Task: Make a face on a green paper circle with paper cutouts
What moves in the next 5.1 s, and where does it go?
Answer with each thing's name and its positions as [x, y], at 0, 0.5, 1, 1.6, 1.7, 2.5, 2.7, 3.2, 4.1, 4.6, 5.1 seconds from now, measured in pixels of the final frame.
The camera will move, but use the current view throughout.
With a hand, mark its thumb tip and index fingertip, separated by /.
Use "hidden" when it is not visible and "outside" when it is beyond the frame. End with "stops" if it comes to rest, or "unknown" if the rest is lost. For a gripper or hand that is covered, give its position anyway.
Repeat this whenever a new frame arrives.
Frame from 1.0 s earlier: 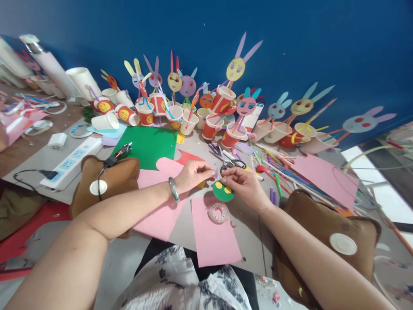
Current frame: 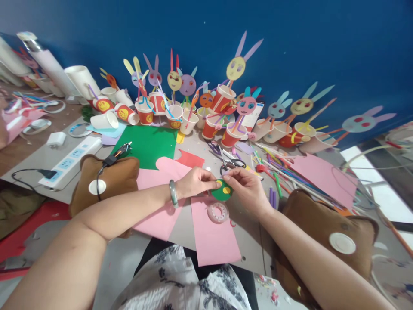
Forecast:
small purple paper cutout: [224, 173] [225, 175] [225, 174] hidden hidden hidden hidden hidden [231, 171] [223, 181] [223, 186]
left hand: [230, 187]/[215, 190] [228, 187]/[214, 191] [228, 187]/[213, 191] [226, 188]/[211, 192] [227, 188]/[211, 192] [225, 188]/[212, 191] [225, 189]/[213, 191] [221, 183]/[214, 186] [224, 177]/[215, 179] [223, 188]/[220, 189] [222, 193]/[220, 195]
right hand: [222, 175]/[226, 177] [224, 176]/[227, 181] [223, 178]/[227, 184] [221, 179]/[226, 184] [221, 179]/[226, 184] [220, 182]/[226, 177] [220, 183]/[231, 173] [222, 178]/[227, 172] [232, 172]/[232, 182] [229, 178]/[226, 179] [223, 184]/[224, 187]

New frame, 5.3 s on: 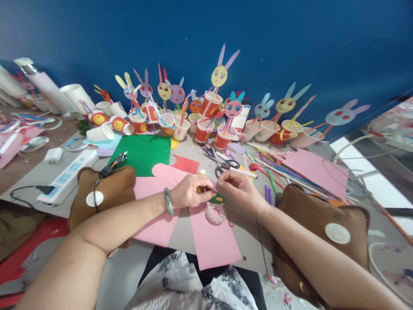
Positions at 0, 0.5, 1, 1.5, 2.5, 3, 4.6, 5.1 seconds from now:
green paper circle with yellow eyes: [217, 198] [216, 195] [215, 192] [215, 191] [200, 169] [210, 191] [212, 185] [194, 188]
yellow glue stick: [201, 181] [201, 181] [201, 181] [201, 181] [201, 181] hidden [221, 169] [217, 172]
small purple paper cutout: [216, 186] [216, 183] [215, 182] [214, 182] hidden hidden [210, 192] [206, 193]
left hand: [217, 194]/[215, 196] [215, 190]/[213, 191] [214, 186]/[210, 190] [214, 186]/[209, 189] [197, 160]/[190, 165] [210, 182]/[202, 184] [206, 190]/[208, 193] [198, 180]/[196, 180]
right hand: [218, 182]/[220, 186] [220, 178]/[222, 184] [218, 178]/[219, 184] [218, 179]/[219, 184] [216, 181]/[212, 179] [211, 187]/[205, 185] [221, 181]/[217, 181] [219, 180]/[217, 183]

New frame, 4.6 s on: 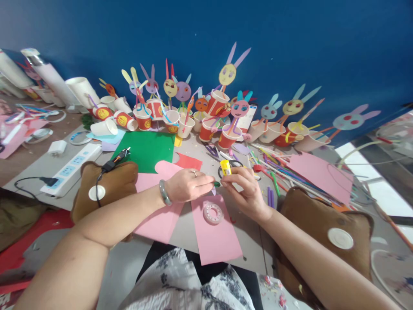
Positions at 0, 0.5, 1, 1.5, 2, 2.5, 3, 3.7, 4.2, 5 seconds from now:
green paper circle with yellow eyes: [216, 184] [197, 186] [190, 200] [187, 201] [186, 199] [186, 200] [186, 199] [186, 200] [187, 201] hidden
yellow glue stick: [226, 169] [221, 171] [214, 178] [225, 168] [223, 179] [219, 180] [213, 181] [213, 180] [217, 179] [231, 166]
small purple paper cutout: [214, 191] [209, 191] [205, 192] [201, 192] stops
left hand: [210, 188]/[212, 192] [202, 179]/[200, 178] [199, 195]/[195, 193] [197, 196]/[192, 195] [195, 195]/[192, 192] [196, 196]/[193, 192] [196, 195]/[195, 193] stops
right hand: [225, 181]/[221, 181] [222, 180]/[220, 182] [217, 185]/[216, 187] [224, 177]/[223, 177] [218, 183]/[220, 181] [215, 185]/[218, 184] [214, 186]/[216, 185] [214, 186]/[216, 184] [216, 184]/[219, 182] [228, 169]/[229, 167]

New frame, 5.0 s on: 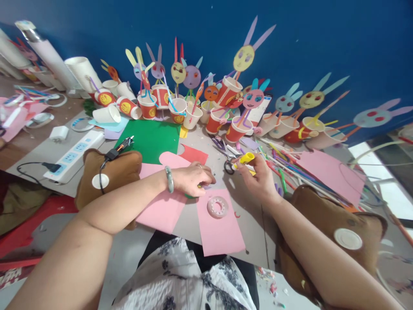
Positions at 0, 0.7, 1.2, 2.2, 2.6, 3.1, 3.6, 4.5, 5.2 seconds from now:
green paper circle with yellow eyes: hidden [192, 194] [197, 190] [211, 181] [217, 178] [220, 180] [221, 182] stops
yellow glue stick: [244, 160] [223, 172] [219, 172] [222, 170] stops
small purple paper cutout: [208, 187] [208, 187] [208, 187] [231, 171] [234, 164] [234, 165] [232, 166] [230, 172] [231, 174]
right hand: [237, 163]/[237, 162] [223, 173]/[226, 171] [217, 180]/[219, 181] [232, 168]/[233, 171] [232, 168]/[234, 159] [232, 168]/[234, 169] [230, 168]/[233, 169] [227, 170]/[232, 174] [225, 176]/[233, 171]

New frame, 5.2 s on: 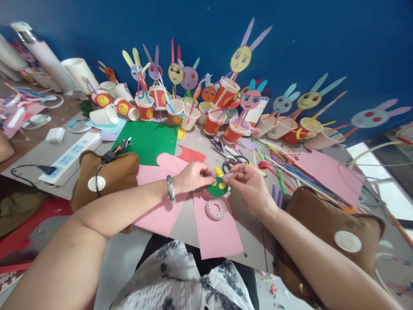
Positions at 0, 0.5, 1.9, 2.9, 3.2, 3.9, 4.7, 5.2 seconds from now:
green paper circle with yellow eyes: [217, 186] [218, 183] [220, 182] [220, 182] [220, 182] [220, 182] [216, 171] [214, 168]
yellow glue stick: [219, 174] [219, 174] [219, 174] [219, 174] [219, 174] [219, 174] [219, 174] [224, 181]
small purple paper cutout: [213, 174] [213, 171] [215, 171] [214, 171] [214, 171] [215, 171] [209, 161] [208, 162]
small purple paper cutout: [228, 176] [228, 173] [228, 172] [228, 171] [228, 172] [229, 172] [226, 164] hidden
left hand: [216, 181]/[211, 181] [217, 179]/[211, 179] [218, 179]/[212, 180] [217, 177]/[209, 181] [219, 178]/[210, 181] [220, 178]/[211, 181] [215, 167]/[207, 172] [216, 162]/[207, 168]
right hand: [222, 177]/[231, 172] [227, 173]/[231, 168] [223, 174]/[228, 182] [223, 176]/[227, 182] [222, 176]/[225, 181] [223, 175]/[225, 180] [228, 170]/[227, 175] [219, 179]/[225, 179]

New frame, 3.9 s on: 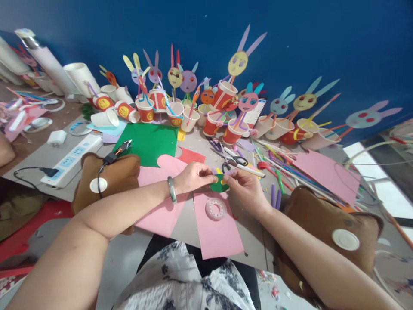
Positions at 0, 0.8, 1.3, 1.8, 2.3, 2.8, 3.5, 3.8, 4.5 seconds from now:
green paper circle with yellow eyes: [219, 183] [216, 171] [214, 169] [216, 171] [214, 175] [218, 182] stops
yellow glue stick: [219, 172] [219, 172] [224, 182] [224, 181] [242, 182] [245, 184] stops
small purple paper cutout: [214, 171] [208, 162] [208, 163] [208, 164] [208, 165] [210, 171] hidden hidden hidden
left hand: [220, 179]/[211, 182] [215, 167]/[207, 172] [215, 163]/[206, 169] [215, 168]/[209, 168] [208, 172]/[210, 161] [210, 176]/[214, 163] [212, 178]/[217, 164] [211, 178]/[217, 162] [208, 184]/[205, 188]
right hand: [222, 175]/[224, 181] [227, 171]/[226, 175] [219, 180]/[225, 180] [225, 182]/[229, 185] [248, 186]/[251, 186] [250, 170]/[251, 170] [243, 167]/[244, 164] [238, 162]/[239, 160] [233, 147]/[234, 147]

